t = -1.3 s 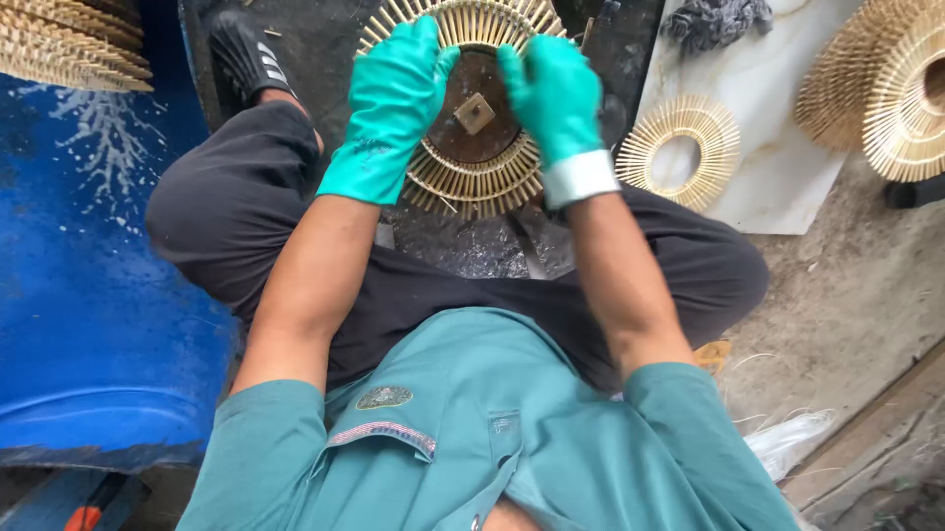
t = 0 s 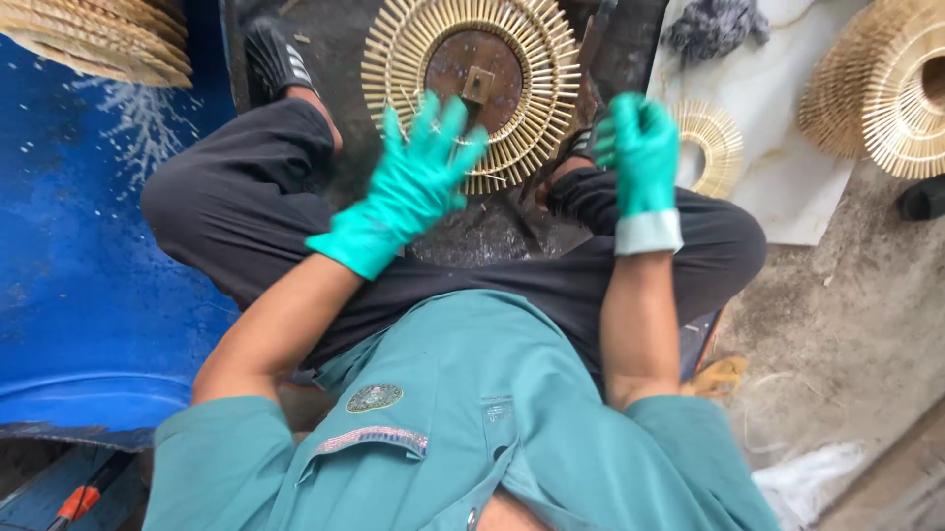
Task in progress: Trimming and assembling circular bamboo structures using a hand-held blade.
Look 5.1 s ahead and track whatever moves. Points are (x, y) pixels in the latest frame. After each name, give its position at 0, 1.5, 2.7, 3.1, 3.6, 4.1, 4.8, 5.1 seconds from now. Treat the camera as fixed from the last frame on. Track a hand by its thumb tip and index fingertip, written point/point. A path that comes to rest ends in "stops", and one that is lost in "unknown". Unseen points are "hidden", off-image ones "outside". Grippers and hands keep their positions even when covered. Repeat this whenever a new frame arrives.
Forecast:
spoked bamboo rings on round wooden form: (472, 84) (479, 118) (485, 122) (475, 114) (472, 109) (488, 99) (465, 96) (450, 95)
left hand: (458, 189)/(468, 124) (394, 128)/(385, 105) (462, 167)/(532, 112) (485, 131)/(479, 93) (476, 123)/(483, 80) (460, 105)/(463, 57) (382, 84)/(371, 71) (374, 83)/(323, 34)
right hand: (619, 99)/(614, 104) (556, 130)/(554, 132) (583, 159)/(576, 171) (597, 155)/(589, 159) (590, 153)/(583, 154) (629, 110)/(597, 93) (596, 78)/(583, 69) (602, 79)/(595, 77)

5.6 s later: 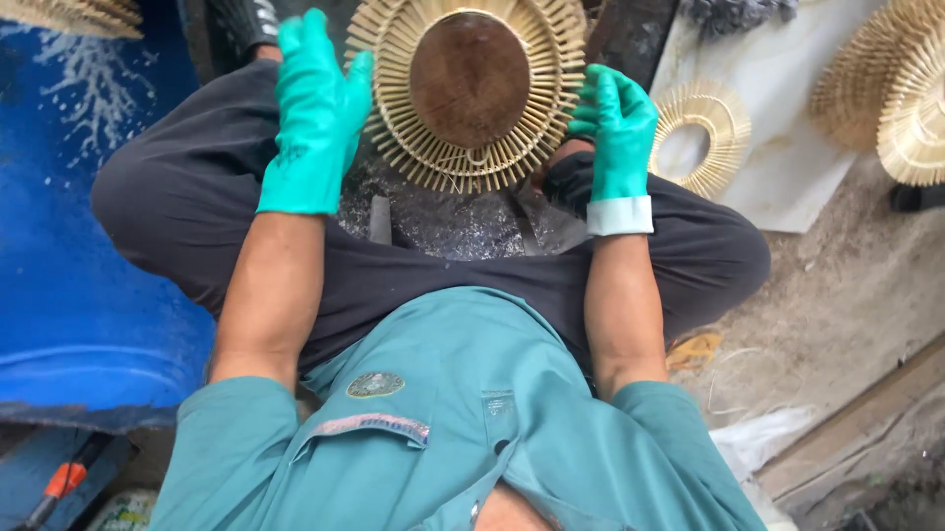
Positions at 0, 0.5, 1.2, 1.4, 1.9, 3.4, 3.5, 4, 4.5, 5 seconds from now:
spoked bamboo rings on round wooden form: (470, 81) (445, 68) (471, 98) (471, 98) (454, 83) (454, 81) (456, 79) (452, 79) (461, 71) (466, 67)
long dark metal blade: (609, 45) (609, 45) (554, 91) (659, 101) (624, 86) (609, 82) (596, 119) (562, 197) (646, 147) (619, 62)
short flat bamboo-colored tool: hidden hidden (528, 119) (527, 113) (571, 105) (557, 78) (587, 97) (526, 199) (592, 121) (580, 73)
left hand: (369, 58)/(332, 18) (458, 104)/(401, 2) (521, 50)/(512, 55) (493, 43)/(491, 48) (487, 113)/(454, 17) (480, 117)/(486, 27) (477, 116)/(485, 29) (476, 115)/(485, 32) (474, 124)/(495, 39) (483, 108)/(493, 14)
right hand: (603, 78)/(594, 75) (572, 86)/(538, 86) (553, 164)/(560, 173) (612, 145)/(636, 124) (596, 115)/(603, 115) (589, 86)/(603, 86) (616, 120)/(598, 121) (558, 202)/(537, 208) (622, 145)/(616, 153) (599, 71)/(625, 66)

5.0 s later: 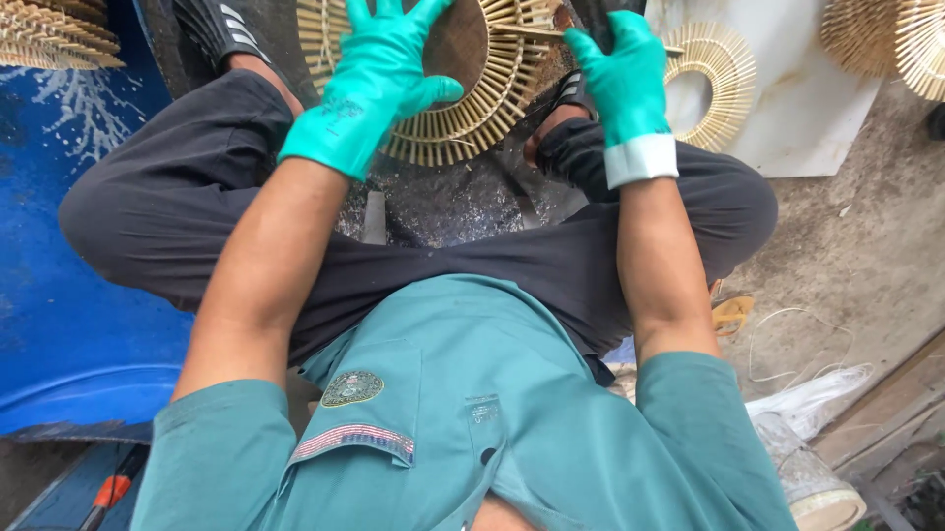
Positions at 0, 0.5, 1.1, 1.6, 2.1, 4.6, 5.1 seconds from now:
spoked bamboo rings on round wooden form: (424, 44) (421, 51) (425, 48) (429, 48) (444, 48) stops
long dark metal blade: (594, 18) (571, 148) (558, 151) (586, 132) (616, 61) (643, 104) (625, 86)
short flat bamboo-colored tool: (554, 35) (537, 162) (526, 165) (543, 125) (559, 56) (589, 76) (586, 57)
left hand: (450, 87)/outside (447, 91)/outside (453, 83)/(436, 5) (442, 96)/(454, 6) (469, 85)/outside (470, 93)/outside (474, 88)/(455, 2)
right hand: (572, 30)/(601, 22) (573, 150)/(551, 159) (540, 157)/(517, 162) (575, 122)/(568, 118) (581, 63)/(610, 45) (617, 81)/(625, 89) (607, 64)/(605, 73)

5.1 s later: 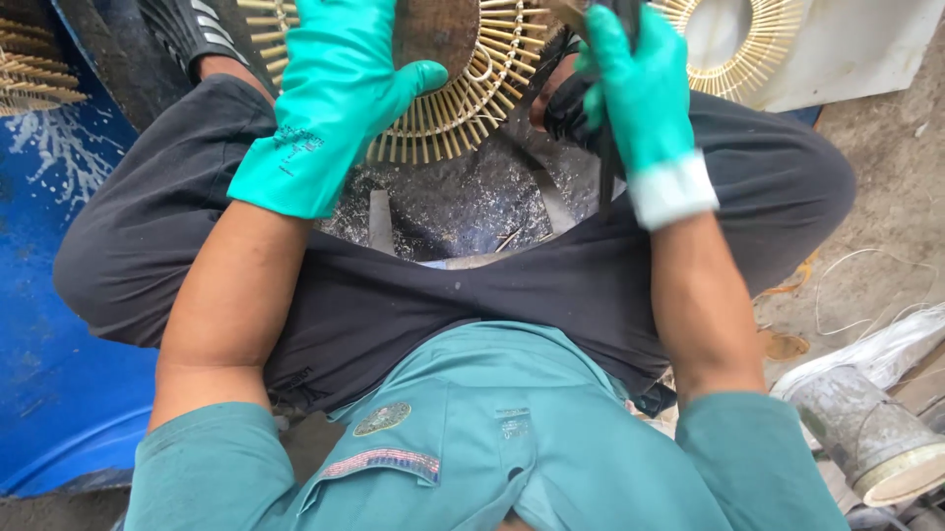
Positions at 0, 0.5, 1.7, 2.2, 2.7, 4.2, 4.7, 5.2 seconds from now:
long dark metal blade: (620, 44) (559, 170) (617, 11) (604, 8) outside (700, 161) (706, 164) (697, 15)
short flat bamboo-colored tool: (569, 15) (562, 174) (552, 19) (537, 9) (542, 3) (493, 94) (492, 108) (557, 27)
left hand: (442, 74)/outside (441, 64)/outside (435, 75)/outside (438, 69)/outside (434, 69)/outside (408, 64)/outside (403, 72)/outside (422, 82)/outside
right hand: (594, 22)/(595, 29) (552, 180)/(512, 187) (580, 5)/outside outside outside (556, 104)/(543, 85) (562, 104)/(549, 86) (606, 25)/(623, 28)

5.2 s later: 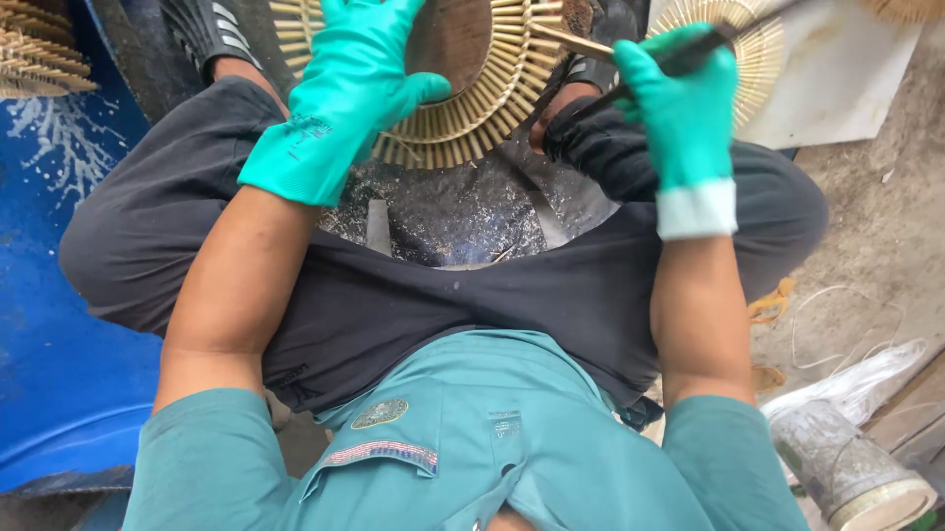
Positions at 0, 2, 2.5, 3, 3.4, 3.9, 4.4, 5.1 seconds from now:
long dark metal blade: (709, 44) (620, 31) (720, 55) (707, 85) (680, 37) (709, 28) (734, 96) (749, 95)
short flat bamboo-colored tool: (576, 44) (540, 38) (518, 64) (491, 91) (565, 52) (543, 60) (524, 86) (561, 66)
left hand: (441, 85)/outside (444, 75)/outside stops
right hand: (622, 46)/(638, 51) (575, 38)/(597, 46) (580, 58)/(591, 49) (552, 79)/(556, 73) (607, 47)/(626, 57) (587, 48)/(600, 53) (582, 67)/(589, 59) (619, 61)/(630, 58)

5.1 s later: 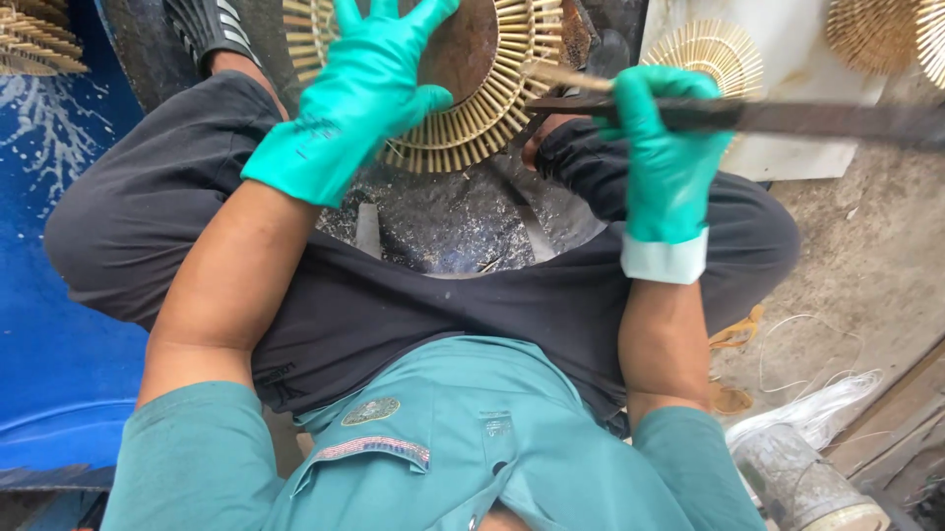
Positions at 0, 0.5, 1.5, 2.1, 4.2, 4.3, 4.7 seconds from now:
spoked bamboo rings on round wooden form: (425, 44) (435, 48) (455, 57) (455, 65) hidden (467, 32) (482, 78)
long dark metal blade: (746, 117) (636, 31) hidden hidden hidden hidden (615, 98)
short flat bamboo-colored tool: (571, 80) (563, 27) hidden hidden (601, 103) stops
right hand: (627, 78)/(637, 76) (598, 20)/(616, 40) outside outside (584, 17)/(636, 34) (562, 45)/(619, 37) (558, 69)/(588, 67)

